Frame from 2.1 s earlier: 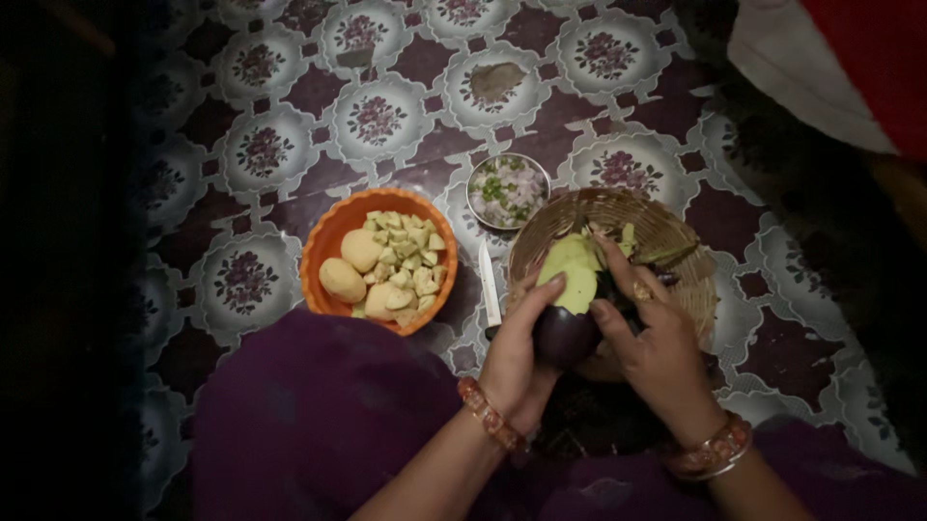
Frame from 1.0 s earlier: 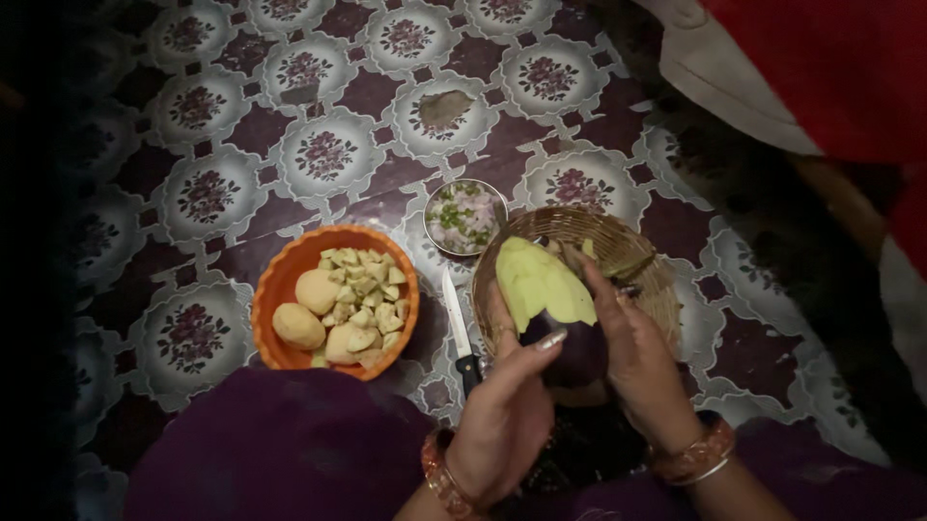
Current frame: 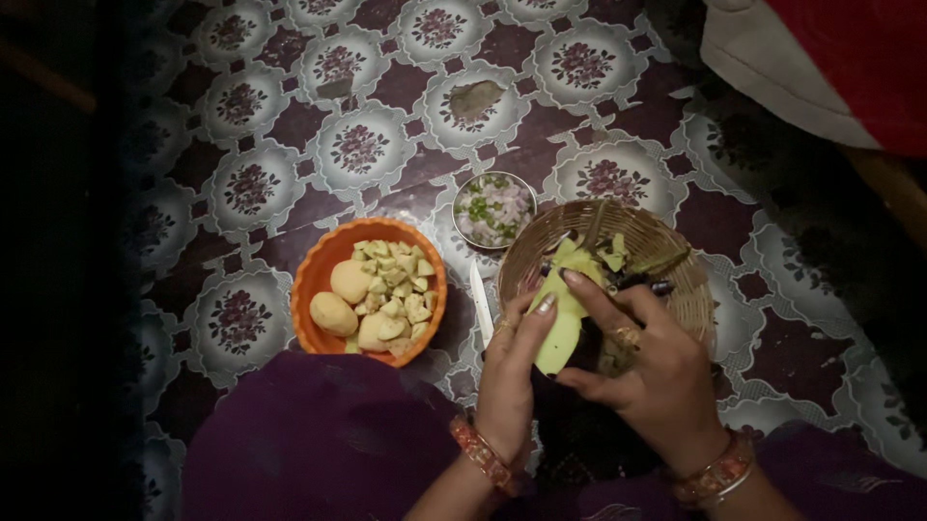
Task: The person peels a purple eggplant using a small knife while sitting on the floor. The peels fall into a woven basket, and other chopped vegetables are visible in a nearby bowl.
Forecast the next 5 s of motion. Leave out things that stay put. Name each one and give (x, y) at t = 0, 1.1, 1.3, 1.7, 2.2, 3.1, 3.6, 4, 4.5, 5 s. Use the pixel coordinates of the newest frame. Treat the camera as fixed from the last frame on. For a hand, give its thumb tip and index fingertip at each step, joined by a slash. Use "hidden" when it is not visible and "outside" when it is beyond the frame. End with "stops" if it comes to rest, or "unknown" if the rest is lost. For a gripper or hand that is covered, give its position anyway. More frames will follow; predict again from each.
partly peeled purple eggplant: (566, 318) (553, 323) (548, 321) (550, 320) (541, 321) (559, 324) (542, 326) stops
small dark-bladed knife: hidden (595, 332) (578, 325) (591, 314) (586, 342) (605, 322) (622, 318) (610, 319) (622, 325) (622, 341)
left hand: (539, 311)/(556, 294) (526, 301)/(540, 303) (520, 299)/(538, 298) (527, 296)/(539, 299) (520, 294)/(527, 286) (531, 300)/(543, 299) (510, 297)/(531, 288) stops
right hand: (555, 378)/(576, 276) (563, 368)/(545, 330) (587, 342)/(572, 293) (587, 332)/(581, 276) (555, 366)/(592, 273) (587, 336)/(580, 326) (604, 318)/(620, 289) (615, 303)/(611, 290) (629, 294)/(615, 277) (627, 299)/(605, 296)

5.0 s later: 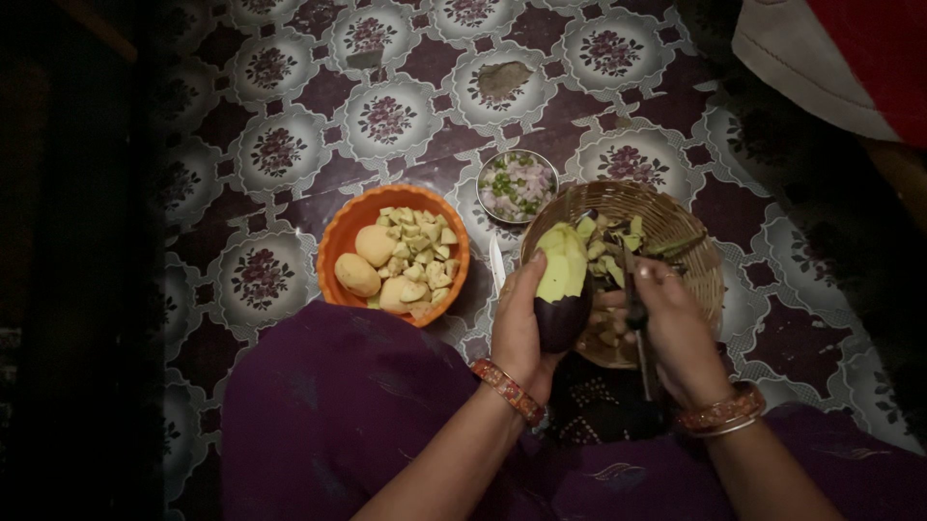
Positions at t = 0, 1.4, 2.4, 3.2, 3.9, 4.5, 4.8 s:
partly peeled purple eggplant: (562, 287) (579, 295) (580, 304) (577, 306) (575, 302) (571, 295) (580, 292)
small dark-bladed knife: (636, 311) (636, 301) (646, 318) (638, 328) (640, 320) (613, 289) (618, 281)
left hand: (534, 259)/(555, 257) (546, 265)/(579, 262) (551, 275)/(578, 275) (544, 274)/(566, 272) (543, 271)/(568, 271) (541, 263)/(574, 260) (572, 266)/(579, 265)
right hand: (644, 270)/(621, 269) (577, 331)/(601, 239) (584, 325)/(580, 283) (573, 353)/(573, 290) (601, 316)/(596, 281) (610, 295)/(607, 272) (626, 276)/(624, 272)

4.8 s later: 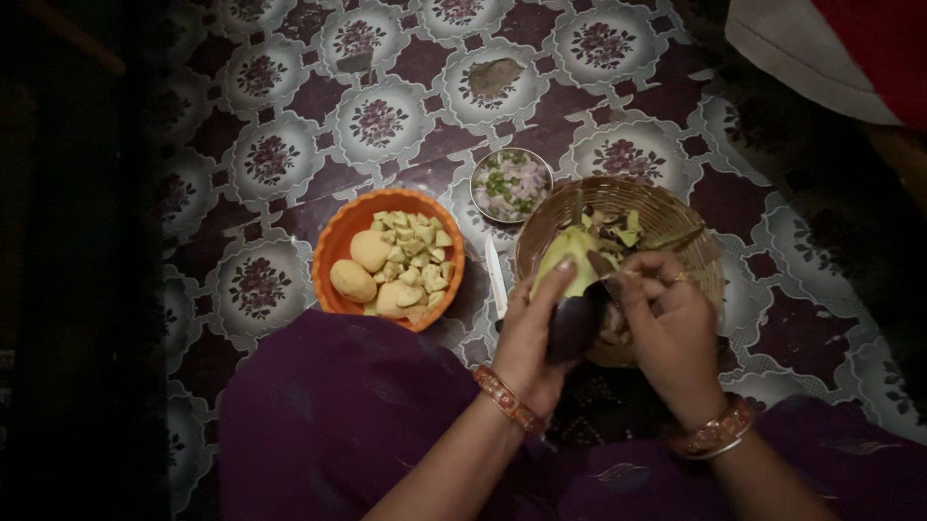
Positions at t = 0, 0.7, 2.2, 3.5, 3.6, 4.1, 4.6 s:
partly peeled purple eggplant: (574, 294) (574, 289) (553, 284) (540, 283) (542, 283) (546, 284) (554, 286)
small dark-bladed knife: (611, 281) (677, 261) (605, 297) (606, 294) (604, 291) (616, 276) (628, 274)
left hand: (564, 268)/(572, 266) (555, 269)/(562, 272) (583, 279)/(539, 260) (560, 273)/(527, 262) (559, 273)/(527, 264) (559, 269)/(531, 267) (554, 265)/(542, 263)
right hand: (619, 276)/(618, 271) (693, 233)/(695, 249) (618, 275)/(620, 283) (583, 304)/(580, 254) (586, 301)/(584, 253) (603, 287)/(609, 244) (616, 280)/(623, 235)

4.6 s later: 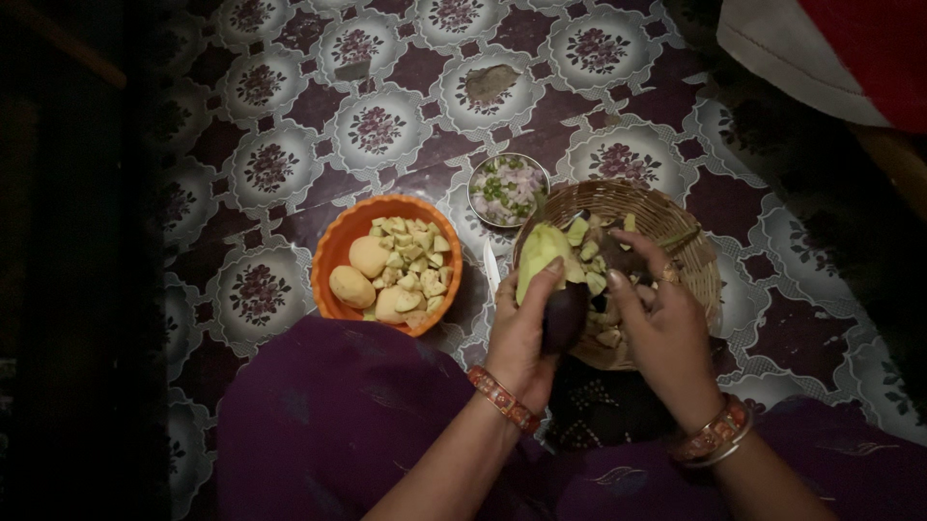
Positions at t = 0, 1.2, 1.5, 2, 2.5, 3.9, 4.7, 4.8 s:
partly peeled purple eggplant: (552, 287) (563, 286) (567, 291) (565, 293) (563, 296) (563, 277) (549, 265) (547, 264)
small dark-bladed knife: (626, 274) (634, 273) (628, 292) hidden hidden (607, 284) stops
left hand: (551, 265)/(541, 264) (543, 270)/(556, 263) (544, 269)/(567, 268) (538, 270)/(569, 268) (536, 273)/(564, 274) (542, 255)/(567, 250) (523, 249)/(545, 235) (517, 248)/(541, 235)
right hand: (614, 279)/(620, 234) (617, 287)/(628, 227) (596, 304)/(602, 249) (550, 355)/(569, 261) (558, 348)/(563, 276) (614, 282)/(612, 268) (618, 283)/(609, 265) (614, 284)/(613, 259)

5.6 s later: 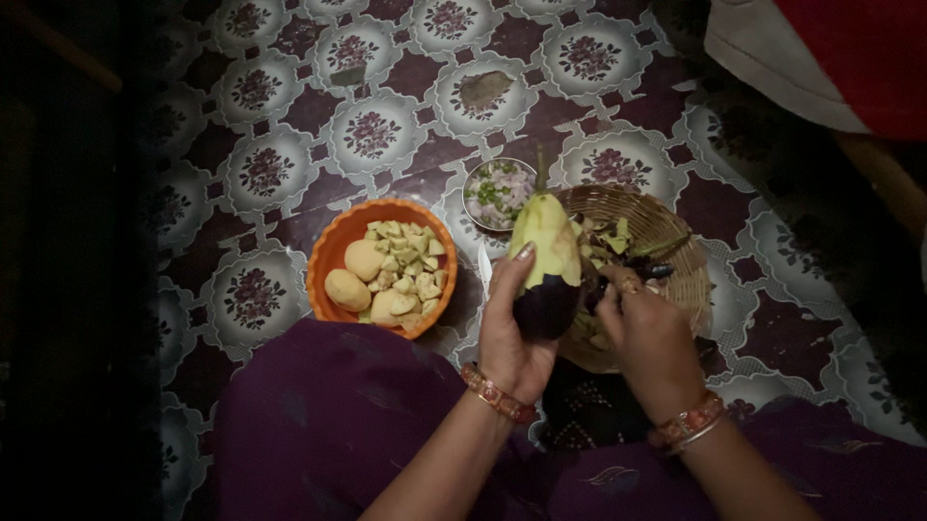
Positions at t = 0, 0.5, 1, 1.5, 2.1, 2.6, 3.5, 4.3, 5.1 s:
partly peeled purple eggplant: (546, 268) (543, 268) (542, 271) (544, 275) (542, 278) (551, 291) (555, 296) (541, 286) (534, 284)
small dark-bladed knife: (605, 285) (623, 297) (642, 309) (633, 343) (616, 304) hidden hidden (611, 293) (616, 306)
left hand: (522, 255)/(536, 243) (521, 255)/(531, 245) (517, 257)/(534, 242) (528, 258)/(543, 251) (529, 255)/(550, 247) (541, 266)/(566, 266) (540, 266)/(572, 269) (515, 259)/(557, 258) (509, 257)/(543, 253)
right hand: (603, 292)/(603, 273) (616, 276)/(604, 256) (674, 259)/(628, 264) (639, 300)/(625, 300) (591, 302)/(601, 236) (538, 364)/(559, 258) (559, 333)/(555, 293) (619, 271)/(606, 228) (630, 265)/(611, 232)

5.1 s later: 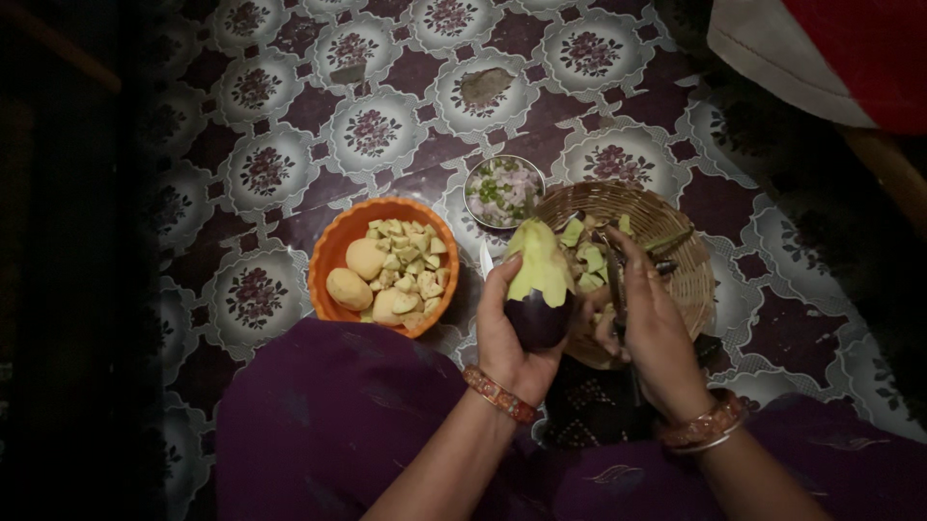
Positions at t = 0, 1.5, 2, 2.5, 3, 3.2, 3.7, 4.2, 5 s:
partly peeled purple eggplant: (537, 285) (557, 300) (551, 294) (546, 290) (546, 291) (545, 289) (549, 284) (545, 290) (554, 297)
small dark-bladed knife: (620, 307) hidden hidden (585, 322) (611, 302) (617, 307) (632, 330) (612, 311) hidden
left hand: (512, 259)/(546, 254) (525, 270)/(565, 269) (519, 263)/(559, 266) (511, 265)/(554, 262) (510, 265)/(556, 261) (506, 264)/(558, 260) (521, 265)/(545, 265) (523, 267)/(546, 257) (532, 269)/(565, 265)
right hand: (635, 265)/(615, 233) (539, 370)/(556, 270) (540, 358)/(537, 299) (592, 308)/(576, 261) (614, 278)/(602, 250) (622, 281)/(607, 253) (639, 280)/(612, 268) (587, 300)/(586, 238) (545, 351)/(550, 274)

